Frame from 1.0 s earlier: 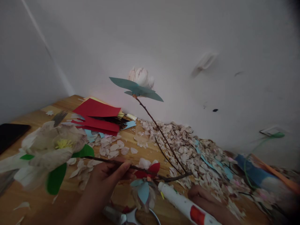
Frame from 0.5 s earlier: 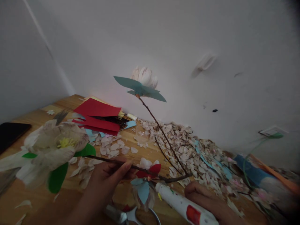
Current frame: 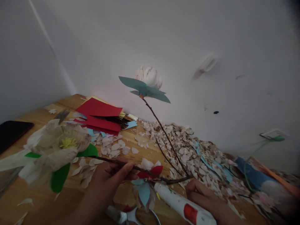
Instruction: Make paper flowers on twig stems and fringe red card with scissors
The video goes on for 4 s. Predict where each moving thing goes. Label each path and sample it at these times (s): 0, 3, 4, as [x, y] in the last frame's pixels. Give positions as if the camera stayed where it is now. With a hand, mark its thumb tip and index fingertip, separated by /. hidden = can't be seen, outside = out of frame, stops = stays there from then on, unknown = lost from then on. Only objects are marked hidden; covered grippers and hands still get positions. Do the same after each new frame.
white hot glue gun: [183, 206] hidden [182, 196]
left hand: [137, 164]/[137, 167] [129, 156]/[126, 158] [125, 158]/[126, 159]

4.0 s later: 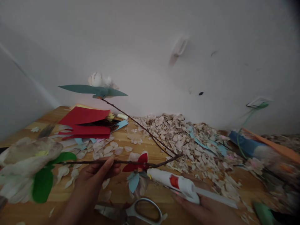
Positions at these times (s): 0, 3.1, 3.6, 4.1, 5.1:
forked twig with three paper flowers: [126, 162] [98, 139] [96, 140] [100, 150] [99, 152]
white hot glue gun: [172, 182] [174, 172] [171, 173] [167, 175] hidden
left hand: [114, 160]/[115, 161] [85, 137]/[86, 138] [83, 138]/[82, 140] [86, 145]/[88, 146] [87, 146]/[89, 148]
right hand: [175, 192]/[174, 200] [171, 180]/[170, 184] unknown

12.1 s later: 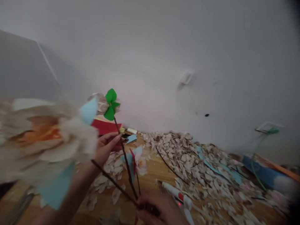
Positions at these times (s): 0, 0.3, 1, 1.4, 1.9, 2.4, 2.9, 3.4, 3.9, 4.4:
forked twig with three paper flowers: [127, 161] [132, 151] [153, 119] [158, 118] [155, 123] [156, 124] [168, 114] [151, 133] [144, 136] [144, 138]
left hand: [117, 133]/[118, 131] [135, 133]/[134, 129] [119, 131]/[126, 132] [139, 127]/[138, 124] [141, 128]/[141, 126] unknown
right hand: [142, 215]/[134, 210] [128, 194]/[122, 191] [136, 136]/[137, 136] [142, 133]/[143, 132] [139, 138]/[141, 136] [140, 137]/[141, 136] [168, 140]/[164, 138] [178, 150]/[175, 151] [168, 142]/[167, 143] [165, 141]/[164, 141]

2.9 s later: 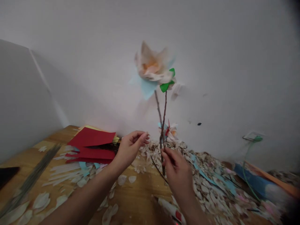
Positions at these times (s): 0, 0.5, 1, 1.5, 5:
forked twig with three paper flowers: [163, 125] [146, 145] [139, 146] [139, 148] [125, 157]
left hand: [148, 134]/[148, 136] [129, 147]/[128, 147] [130, 141]/[130, 138] [133, 141]/[133, 139] [121, 150]/[121, 148]
right hand: [164, 153]/[160, 150] [173, 163]/[171, 164] [164, 153]/[163, 154] [160, 151]/[160, 151] [146, 166]/[145, 167]

